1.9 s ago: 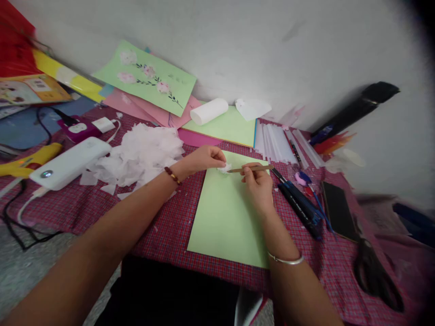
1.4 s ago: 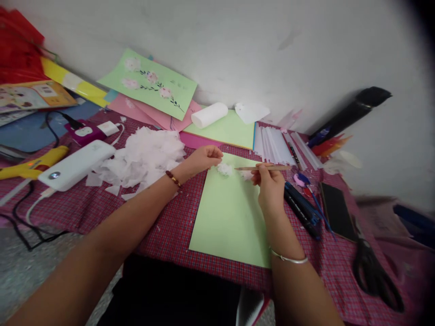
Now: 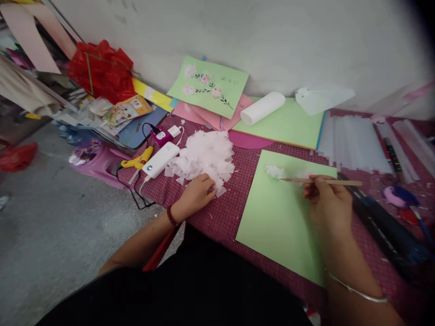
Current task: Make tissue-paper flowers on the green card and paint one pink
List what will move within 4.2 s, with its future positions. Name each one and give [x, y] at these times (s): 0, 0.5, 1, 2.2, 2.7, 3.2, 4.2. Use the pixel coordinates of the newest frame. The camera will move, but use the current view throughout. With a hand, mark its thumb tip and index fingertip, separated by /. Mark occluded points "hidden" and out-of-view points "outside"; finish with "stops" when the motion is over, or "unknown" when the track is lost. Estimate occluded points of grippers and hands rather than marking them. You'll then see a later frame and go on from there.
thin wooden stick: [320, 181] [324, 182] [314, 179] [323, 179] [324, 182] [306, 180] [315, 181]
small tissue paper piece: [213, 188] hidden hidden [278, 175] [279, 175] [276, 170] hidden
left hand: [215, 190]/[214, 190] [219, 174]/[213, 177] [279, 162]/[278, 163] [274, 172]/[274, 175] [276, 172]/[277, 174] [283, 159]/[278, 163] [265, 129]/[265, 128]
right hand: [314, 178]/[311, 177] [319, 177]/[316, 177] [313, 176]/[307, 177] [321, 174]/[315, 176] [318, 177]/[313, 178] [301, 178]/[294, 179] [311, 176]/[308, 178]

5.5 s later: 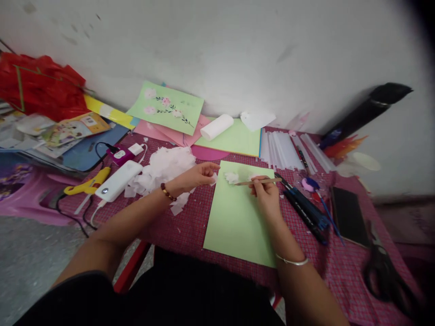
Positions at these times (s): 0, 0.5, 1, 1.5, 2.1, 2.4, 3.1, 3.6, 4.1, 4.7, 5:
thin wooden stick: [258, 182] [254, 180] [258, 180] [248, 183] [234, 189] [259, 181] [248, 187] [253, 186] [243, 189] [238, 191] [237, 190]
small tissue paper piece: [214, 179] [225, 175] [232, 178] [233, 178] [230, 178] hidden hidden hidden hidden hidden hidden
small tissue paper piece: hidden hidden hidden hidden hidden hidden [178, 209] [181, 201] [214, 168] [213, 176] [213, 177]
left hand: [215, 183]/[220, 172] [223, 174]/[221, 175] [226, 179]/[228, 179] [230, 178]/[229, 180] [225, 171]/[225, 172] [216, 157]/[217, 159] [174, 212]/[182, 216] [178, 207]/[177, 206] [218, 166]/[215, 167] [216, 173]/[216, 174] [216, 175]/[216, 176]
right hand: [254, 179]/[252, 181] [250, 179]/[248, 179] [254, 177]/[252, 178] [243, 183]/[240, 183] [235, 193]/[229, 193] [257, 177]/[253, 180] [243, 184]/[240, 186] [249, 183]/[246, 185] [239, 189]/[235, 187] [235, 190]/[230, 189] [235, 191]/[230, 190]

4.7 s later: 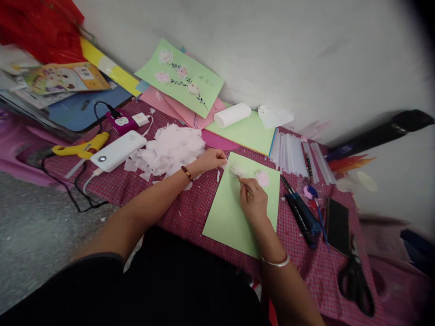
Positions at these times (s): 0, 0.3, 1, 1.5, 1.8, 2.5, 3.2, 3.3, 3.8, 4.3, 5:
thin wooden stick: [245, 186] [245, 185] [259, 181] [261, 181] [258, 180] [264, 181] [244, 182] [244, 184] [267, 182] [262, 182] [263, 182]
small tissue paper piece: [224, 166] [223, 167] [225, 166] [226, 167] [228, 167] [240, 173] [238, 172] hidden hidden hidden hidden
left hand: [226, 163]/[225, 164] [225, 165]/[224, 166] [226, 163]/[225, 164] [226, 166]/[226, 166] [228, 165]/[228, 166] [234, 170]/[236, 172] [226, 159]/[227, 161] [220, 165]/[218, 168] [219, 167]/[213, 170] [188, 181]/[192, 180] [187, 181]/[188, 182]
right hand: [243, 185]/[238, 182] [243, 185]/[238, 183] [257, 177]/[252, 178] [257, 177]/[252, 179] [255, 176]/[250, 177] [263, 177]/[257, 178] [245, 183]/[239, 182] [242, 184]/[237, 183] [265, 178]/[259, 179] [259, 179]/[254, 179] [260, 179]/[255, 179]

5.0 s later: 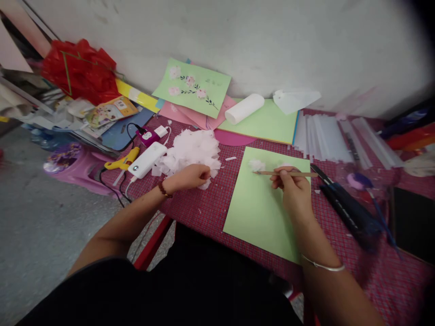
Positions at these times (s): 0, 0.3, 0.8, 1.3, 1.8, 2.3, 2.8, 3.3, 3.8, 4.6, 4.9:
thin wooden stick: [285, 173] [293, 171] [294, 172] [292, 169] [305, 172] [300, 175] [286, 173] [270, 177] [294, 173] [307, 171] [310, 171]
small tissue paper piece: [205, 182] [202, 171] [257, 162] [255, 162] [265, 167] [263, 169] [262, 167] hidden hidden hidden hidden
left hand: [204, 181]/[205, 181] [202, 174]/[204, 174] [253, 163]/[256, 160] [251, 161]/[251, 163] [260, 168]/[263, 165] [259, 167]/[262, 169] [264, 159]/[261, 163] [253, 144]/[253, 147] [213, 174]/[214, 173] [210, 169]/[211, 172] [211, 156]/[206, 165]
right hand: [281, 170]/[276, 171] [291, 168]/[285, 169] [289, 168]/[284, 172] [288, 165]/[282, 168] [302, 167]/[296, 170] [295, 170]/[287, 174] [282, 170]/[275, 173] [270, 177]/[264, 177] [291, 167]/[285, 171] [305, 166]/[301, 170] [310, 165]/[306, 170]

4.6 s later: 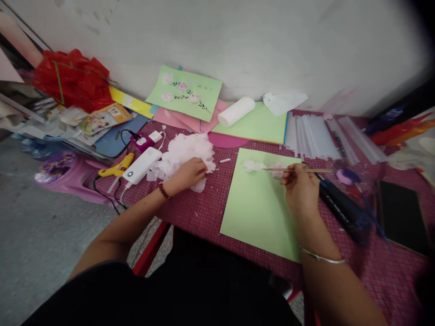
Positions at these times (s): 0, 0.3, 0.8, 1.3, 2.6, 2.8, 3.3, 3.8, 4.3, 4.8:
thin wooden stick: [296, 169] [300, 169] [310, 169] [285, 171] [275, 171] [271, 172] [269, 171] [275, 171] stops
small tissue paper piece: hidden hidden hidden [232, 158] [243, 162] [249, 161] [254, 171] [257, 179] [257, 179] [254, 175]
left hand: [205, 172]/[205, 175] [204, 159]/[200, 167] [218, 154]/[216, 157] [230, 158]/[225, 165] [240, 164]/[237, 168] [246, 162]/[242, 166] [252, 171]/[251, 174] [255, 176]/[255, 180] [252, 178]/[256, 180] [250, 174]/[253, 174]
right hand: [294, 164]/[291, 169] [299, 163]/[296, 169] [309, 162]/[304, 169] [282, 167]/[276, 171] [271, 167]/[266, 171] [266, 171]/[261, 172] [267, 171]/[262, 171] stops

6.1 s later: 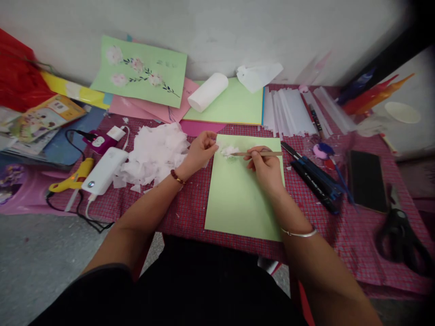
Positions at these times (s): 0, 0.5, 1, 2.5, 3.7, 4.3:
small tissue paper square: hidden hidden hidden [204, 162] [220, 146] [230, 155]
left hand: [216, 146]/[219, 139] [227, 158]/[230, 160] [232, 153]/[236, 156] [199, 166]/[199, 168] [222, 145]/[217, 143] [224, 156]/[228, 155]
right hand: [252, 151]/[249, 154] [259, 149]/[254, 152] [254, 155]/[249, 159] [261, 151]/[258, 156] [250, 150]/[246, 154] [258, 148]/[254, 151]

